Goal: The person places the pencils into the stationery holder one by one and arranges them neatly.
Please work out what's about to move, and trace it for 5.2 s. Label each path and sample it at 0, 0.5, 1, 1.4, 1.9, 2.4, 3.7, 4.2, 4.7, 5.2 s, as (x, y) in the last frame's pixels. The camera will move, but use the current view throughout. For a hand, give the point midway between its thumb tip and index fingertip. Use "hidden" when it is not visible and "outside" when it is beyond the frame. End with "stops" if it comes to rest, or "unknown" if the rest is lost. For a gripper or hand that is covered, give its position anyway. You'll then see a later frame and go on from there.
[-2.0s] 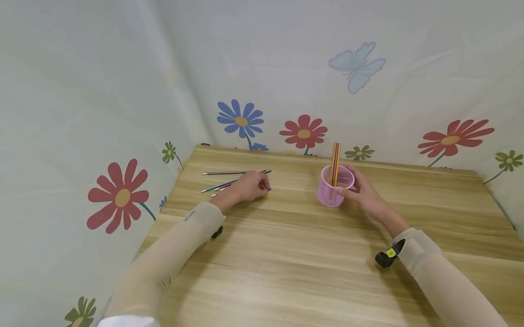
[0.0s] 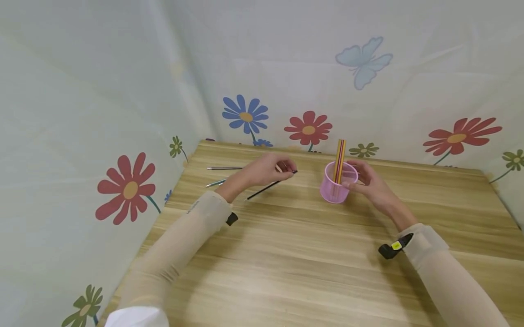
dark blue pencil: (272, 185) (299, 171) (316, 155) (327, 147) (332, 143) (331, 151) (333, 165) stops
left hand: (289, 173) (309, 153) (319, 132) (323, 122) (325, 118) (325, 125) (330, 142) (330, 145) (325, 153) (296, 161)

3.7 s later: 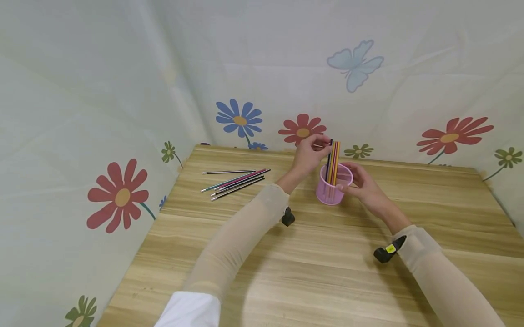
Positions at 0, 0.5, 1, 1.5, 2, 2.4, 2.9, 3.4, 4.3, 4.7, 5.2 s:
left hand: (324, 145) (325, 147) (320, 156) (291, 164) (260, 169) (253, 176) (255, 178) (257, 184) (260, 190) stops

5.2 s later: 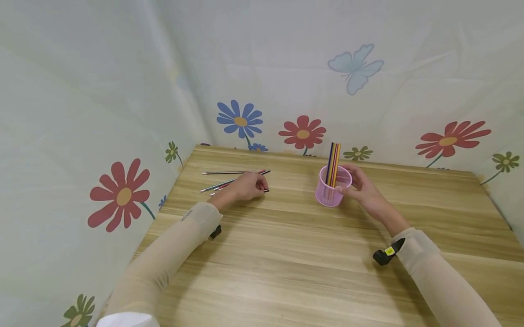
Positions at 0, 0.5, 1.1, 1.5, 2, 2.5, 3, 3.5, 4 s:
black pencil: (242, 197) (242, 195) (248, 193) (261, 193) (281, 189) (308, 171) (324, 148) (331, 148) (334, 162)
left hand: (260, 190) (260, 188) (265, 184) (276, 180) (293, 169) (314, 150) (323, 125) (327, 124) (331, 140)

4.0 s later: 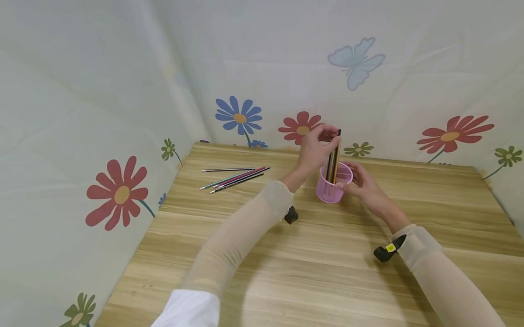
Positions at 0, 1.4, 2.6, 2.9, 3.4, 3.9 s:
left hand: (332, 136) (331, 147) (270, 155) (260, 164) (255, 175) (257, 178)

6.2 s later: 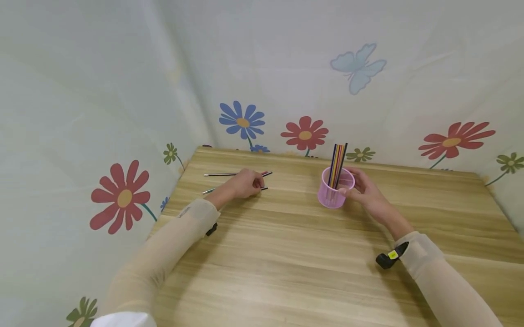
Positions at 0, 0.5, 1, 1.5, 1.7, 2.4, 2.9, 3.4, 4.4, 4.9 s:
black pencil with lettering: (241, 194) (242, 194) (250, 195) (281, 178) (291, 174) (320, 150) (324, 147) (329, 146) (334, 168) (335, 170)
left hand: (257, 188) (258, 188) (267, 186) (292, 164) (301, 156) (321, 131) (321, 125) (324, 123) (331, 147) (330, 151)

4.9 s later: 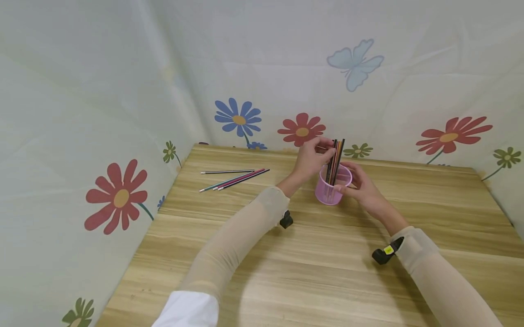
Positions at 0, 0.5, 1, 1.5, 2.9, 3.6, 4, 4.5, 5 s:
left hand: (327, 148) (324, 153) (311, 152) (280, 158) (261, 173) (263, 181) stops

